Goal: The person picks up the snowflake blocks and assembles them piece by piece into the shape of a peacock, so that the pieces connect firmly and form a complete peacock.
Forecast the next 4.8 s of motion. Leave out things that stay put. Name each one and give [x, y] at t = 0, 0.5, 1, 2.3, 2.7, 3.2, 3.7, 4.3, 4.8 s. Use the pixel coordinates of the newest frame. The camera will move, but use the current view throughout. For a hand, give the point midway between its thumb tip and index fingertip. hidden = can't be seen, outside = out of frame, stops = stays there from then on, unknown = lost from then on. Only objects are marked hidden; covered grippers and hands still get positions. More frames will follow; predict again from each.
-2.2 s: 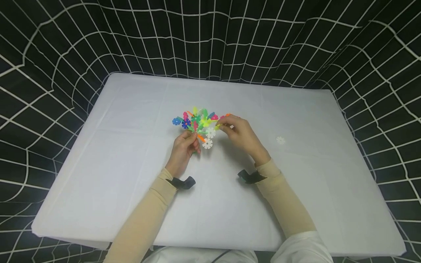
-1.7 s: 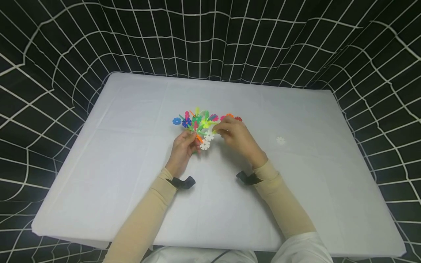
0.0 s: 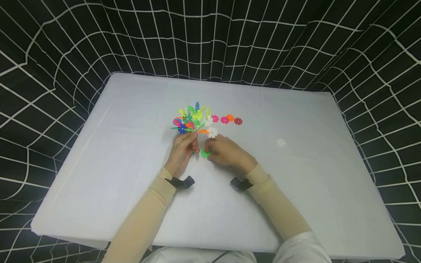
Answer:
large multicolored snowflake block assembly: [195, 121] [197, 122] [201, 124] [202, 129] [203, 127] [202, 126] stops
green snowflake block: [205, 154] [212, 142] [224, 122] [223, 127] [223, 126] [221, 124] [220, 124] [217, 122] [218, 121]
red snowflake block: [238, 121] [238, 121] [238, 121] hidden hidden [238, 121] [235, 133] [225, 122] [223, 126]
right hand: [212, 155] [218, 142] [229, 123] [228, 127] [229, 124] [244, 125] [238, 132] [230, 127] [227, 128]

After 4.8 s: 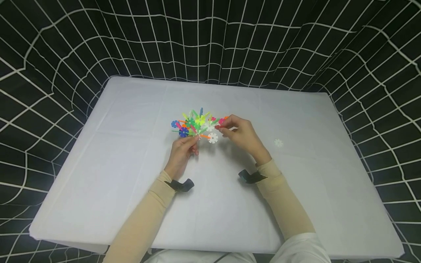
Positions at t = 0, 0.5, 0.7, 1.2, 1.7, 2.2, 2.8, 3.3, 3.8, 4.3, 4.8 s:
white snowflake block: [278, 143] [278, 143] [278, 143] [278, 143] [278, 143] [278, 143] [245, 138] [225, 130] [222, 130] [217, 135] [218, 139]
right hand: [224, 130] [224, 131] [224, 132] [227, 130] [273, 138] [286, 142] [252, 139] [228, 131] [226, 131] [222, 135] [223, 138]

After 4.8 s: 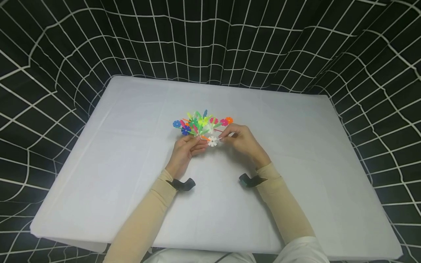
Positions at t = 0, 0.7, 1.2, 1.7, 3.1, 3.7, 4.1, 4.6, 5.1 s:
large multicolored snowflake block assembly: [200, 128] [193, 123] [194, 123] [190, 122] [195, 126] stops
red snowflake block: [218, 131] [211, 123] [213, 125] [208, 121] [213, 125] stops
white snowflake block: [220, 140] [213, 130] [214, 131] hidden [215, 132] stops
pink snowflake block: [224, 122] [224, 122] [225, 124] [217, 132] [215, 137] stops
left hand: [204, 139] [200, 133] [201, 134] [198, 133] [201, 136] stops
right hand: [225, 139] [236, 122] [230, 124] [223, 134] [221, 139] stops

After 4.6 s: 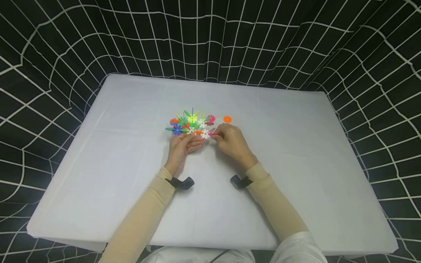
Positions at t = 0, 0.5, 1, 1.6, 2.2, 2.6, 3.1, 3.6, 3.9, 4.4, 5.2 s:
large multicolored snowflake block assembly: [192, 124] [191, 125] [198, 128] [209, 135] [250, 120] [260, 121] [258, 122] [259, 123] [256, 122] [261, 123] [261, 123]
green snowflake block: [208, 118] [206, 118] [217, 126] hidden hidden hidden hidden hidden hidden hidden hidden
red snowflake block: [210, 123] [208, 122] [216, 131] hidden hidden hidden hidden hidden hidden hidden hidden
white snowflake block: [211, 129] [210, 129] [215, 138] [225, 150] hidden hidden hidden hidden hidden hidden hidden
pink snowflake block: [212, 134] [211, 133] [215, 143] [223, 155] [251, 137] [255, 138] stops
left hand: [200, 136] [200, 135] [203, 139] [211, 147] [212, 144] [211, 143] [209, 142] [209, 141] [207, 139] [188, 116] [200, 124]
right hand: [218, 137] [216, 136] [229, 124] [220, 127] [264, 115] [274, 118] [274, 117] [280, 116] [266, 105] [224, 112] [210, 125]

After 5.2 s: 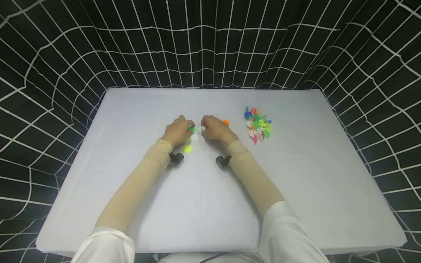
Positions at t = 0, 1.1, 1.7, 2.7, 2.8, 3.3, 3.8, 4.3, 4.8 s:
green snowflake block: [191, 129] [193, 126] [190, 116] [188, 113] [188, 113] [188, 112] [186, 110] [190, 115] [186, 111]
white snowflake block: [201, 129] [201, 121] [195, 112] [193, 110] [193, 110] [192, 106] [191, 106] [196, 110] [190, 105]
left hand: [197, 129] [196, 126] [192, 117] [192, 113] [192, 113] [192, 112] [191, 112] [194, 116] [190, 114]
right hand: [207, 130] [202, 126] [199, 130] [199, 123] [198, 122] [198, 123] stops

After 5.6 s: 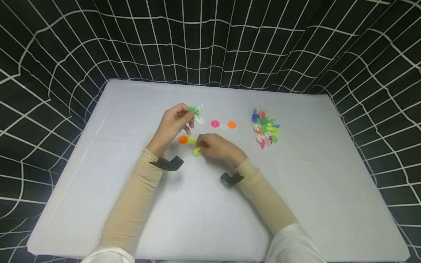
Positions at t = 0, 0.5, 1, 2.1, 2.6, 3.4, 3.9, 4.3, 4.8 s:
white snowflake block: [199, 120] [197, 116] [201, 118] [205, 120] [201, 115] [200, 110] [206, 113] [207, 118] [204, 116]
yellow snowflake block: [197, 151] [207, 118] [209, 117] [211, 121] [209, 113] [204, 105] [206, 107] hidden hidden
white snowflake block: [223, 126] hidden hidden hidden [223, 132] [214, 117] [214, 116] [213, 118] [207, 121]
left hand: [199, 115] [197, 111] [199, 113] [203, 115] [198, 112] [202, 109] [206, 113] [208, 117] [204, 115]
right hand: [202, 148] [210, 119] [211, 119] [230, 125] [227, 135] [215, 117] [215, 116] [215, 115] [209, 119]

